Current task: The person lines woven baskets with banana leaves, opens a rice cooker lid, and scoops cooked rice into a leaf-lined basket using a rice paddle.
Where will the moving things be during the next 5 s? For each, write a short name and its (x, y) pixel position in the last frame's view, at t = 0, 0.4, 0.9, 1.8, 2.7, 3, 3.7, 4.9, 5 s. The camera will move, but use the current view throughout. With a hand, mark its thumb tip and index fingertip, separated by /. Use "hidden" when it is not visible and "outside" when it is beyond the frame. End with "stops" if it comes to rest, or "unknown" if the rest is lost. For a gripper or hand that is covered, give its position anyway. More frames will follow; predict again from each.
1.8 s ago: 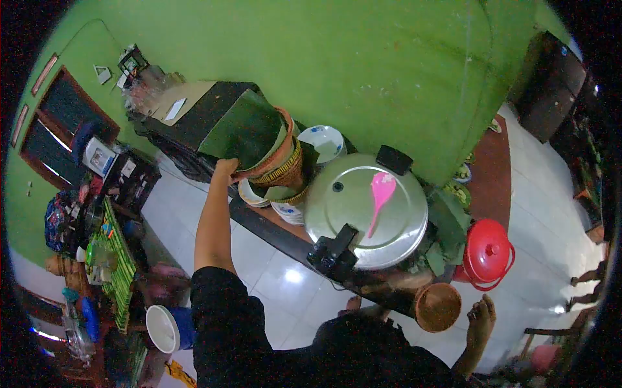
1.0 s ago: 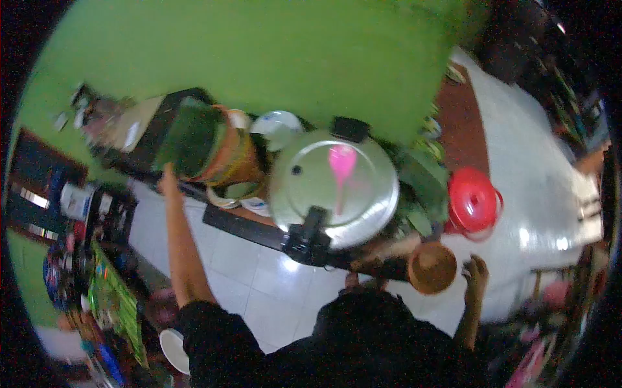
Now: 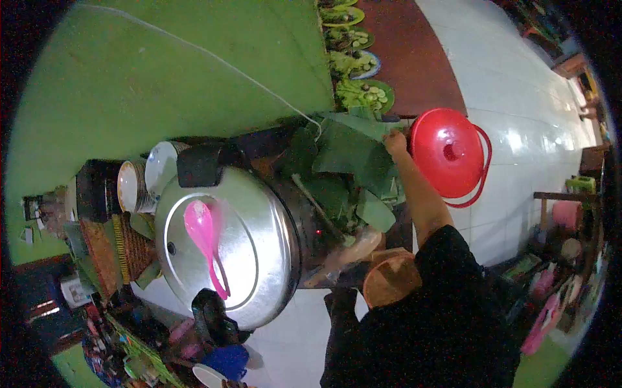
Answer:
banana leaf piece: (352, 150) (351, 148) (390, 159) (383, 287) (382, 286) (382, 286) (382, 286) (382, 286) hidden
banana leaf piece: hidden hidden hidden (395, 157) (394, 145) (388, 143) (436, 160) (409, 300) (404, 307)
left hand: (212, 363)/(201, 358) (233, 376)/(224, 369) (225, 366)/(216, 357) (367, 302)/(364, 295) (348, 295)/(346, 285) (340, 291)/(339, 282) (341, 293)/(341, 283) (394, 336)/(394, 330) (397, 333)/(396, 328)
right hand: (384, 135)/(387, 133) (374, 139)/(378, 135) (434, 148)/(425, 147) (376, 303)/(375, 296) (396, 143)/(400, 141) (393, 146)/(396, 145) (461, 193)/(461, 184) (408, 304)/(405, 297) (402, 299)/(398, 291)

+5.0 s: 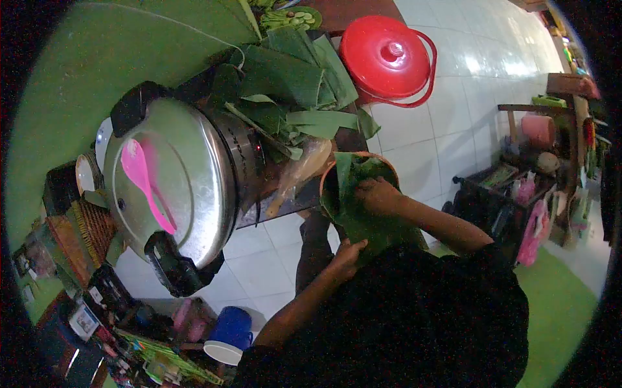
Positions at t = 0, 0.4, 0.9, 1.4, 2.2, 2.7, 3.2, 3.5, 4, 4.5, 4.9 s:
banana leaf piece: (369, 209) (359, 204) (356, 202) (360, 196) (362, 192) stops
banana leaf piece: hidden (336, 71) (336, 71) (336, 71) (317, 67) (309, 73) (355, 49) (386, 104) (335, 222) stops
left hand: (369, 240)/(368, 235) (365, 234)/(363, 230) (351, 227)/(351, 231) (357, 233)/(350, 233) (341, 231)/(339, 235) (332, 229)/(329, 232) (317, 234)/(319, 237) (284, 205)/(305, 202) (301, 225)/(308, 217) (301, 224)/(301, 215) (301, 221)/(302, 216)
right hand: (367, 203)/(360, 195) (360, 195)/(354, 183) (353, 185)/(349, 177) (347, 73)/(349, 68) (329, 75)/(327, 68) (321, 75)/(320, 71) (392, 45)/(382, 36) (442, 126)/(429, 118) (353, 279)/(348, 273) (316, 189)/(306, 165) (314, 177)/(311, 161)

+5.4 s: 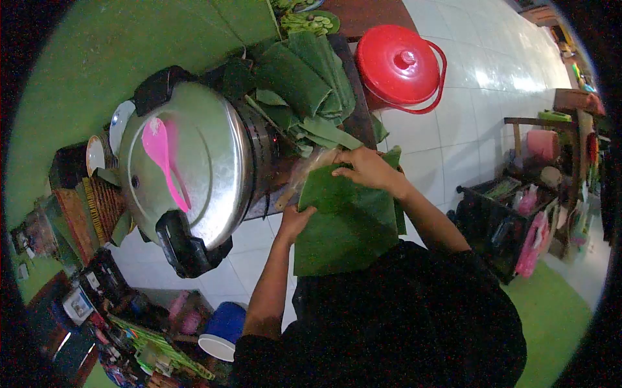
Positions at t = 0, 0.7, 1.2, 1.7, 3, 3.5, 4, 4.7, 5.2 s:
banana leaf piece: (344, 215) (351, 99) (284, 67) (294, 85) stops
large banana leaf piece: (398, 213) (349, 208) (325, 229) (322, 218) (410, 200) (381, 179) (380, 177) (368, 192) (370, 193)
left hand: (314, 208)/(314, 203) (312, 218)/(312, 214) (289, 248)/(289, 240) (285, 231)/(282, 220) (396, 186)/(418, 159) (362, 143)/(364, 127) (365, 143)/(369, 129) (356, 158)/(357, 138) (345, 164)/(352, 153)
right hand: (337, 174)/(338, 163) (384, 86)/(385, 85) (293, 42)/(304, 33) (318, 140)/(313, 143) (431, 188)/(432, 164) (397, 169)/(406, 162) (376, 195)/(377, 185) (362, 185)/(360, 181) (412, 186)/(415, 178)

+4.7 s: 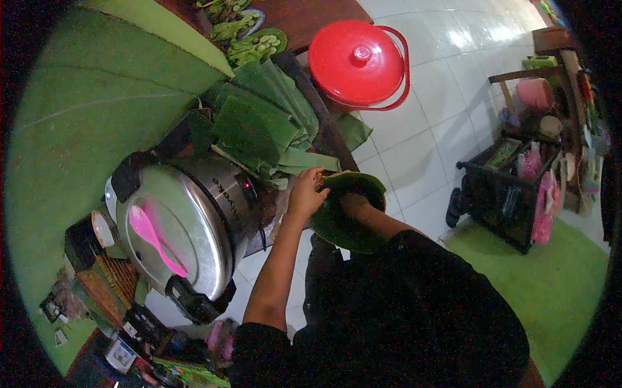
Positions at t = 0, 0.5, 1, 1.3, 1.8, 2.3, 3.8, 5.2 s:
brown woven basket: (350, 202) (348, 208) (337, 219) (300, 268) (274, 318) (255, 339) (105, 305) (182, 350)
large banana leaf piece: (348, 213) (350, 213) (341, 224) (304, 275) (271, 322) (254, 343) (104, 299) (177, 353)
pink rice paddle: (151, 235) (151, 235) (151, 235) (151, 235) (138, 233) (183, 319) hidden hidden
steel rice cooker lid: (170, 235) (170, 235) (170, 235) (170, 235) (170, 235) (161, 271) (66, 165) (65, 160)
left hand: (324, 187)/(320, 167) (319, 191)/(323, 178) (295, 214)/(294, 207) (263, 285)/(263, 285) (267, 342)/(268, 344) (256, 356)/(259, 362) (104, 329)/(95, 315) (182, 373)/(177, 368)
right hand: (344, 204)/(342, 200) (390, 199)/(392, 190) (395, 166)/(385, 170) (187, 249)/(180, 237) (154, 243)/(144, 233) (171, 313)/(168, 311) unknown

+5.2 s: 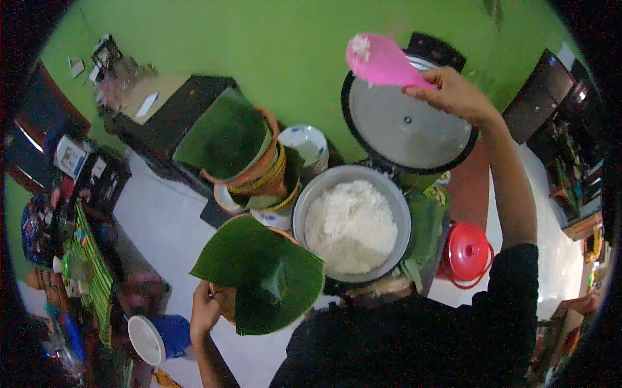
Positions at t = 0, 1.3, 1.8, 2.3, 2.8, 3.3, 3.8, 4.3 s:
brown woven basket: (260, 277) (277, 301) (275, 297) (272, 309) (282, 308) (284, 304) (279, 300) (276, 299)
large banana leaf piece: (262, 275) (279, 297) (277, 292) (274, 304) (283, 302) (281, 301) (274, 297) (273, 295)
pink rice paddle: (385, 65) (349, 257) (346, 239) (267, 289) (275, 308) (311, 266) (354, 242) (345, 255)
left hand: (221, 290)/(220, 280) (259, 316)/(255, 313) (267, 322)/(256, 310) (265, 330)/(253, 317) (276, 333)/(263, 320) (271, 323)/(269, 317) (264, 318)/(265, 313) (264, 317)/(266, 312)
right hand: (410, 93)/(412, 92) (362, 258)/(364, 259) (361, 239)/(359, 236) (294, 291)/(295, 284) (291, 315)/(291, 311) (338, 267)/(341, 260) (366, 242)/(371, 242) (355, 260)/(357, 258)

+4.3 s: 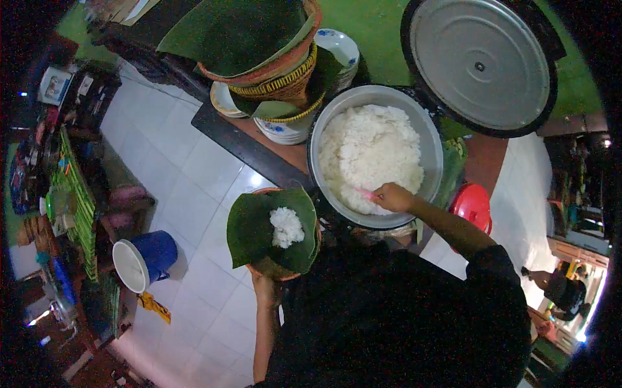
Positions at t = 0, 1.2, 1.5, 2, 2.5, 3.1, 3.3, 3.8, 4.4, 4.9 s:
large banana leaf piece: (273, 231) (280, 229) (277, 236) (276, 233) (275, 230) (281, 235) (278, 233) (277, 245) (278, 242) (280, 241)
pink rice paddle: (366, 194) (261, 236) (325, 189) (267, 201) (224, 272) (218, 272) (219, 267) (411, 114) (409, 132) (374, 156)
left hand: (262, 260)/(262, 251) (276, 268)/(264, 250) (267, 262)/(265, 252) (278, 271)/(264, 256) (273, 268)/(258, 259) (268, 270)/(264, 265) (266, 269)/(264, 264) (265, 277)/(263, 267) (267, 268)/(262, 262) (263, 270)/(257, 262)
right hand: (374, 201)/(376, 198) (303, 246)/(288, 225) (357, 203)/(352, 191) (289, 244)/(295, 229) (251, 273)/(251, 267) (245, 282)/(250, 274) (248, 283)/(259, 271) (418, 128)/(423, 126) (420, 144)/(422, 137) (387, 158)/(389, 157)

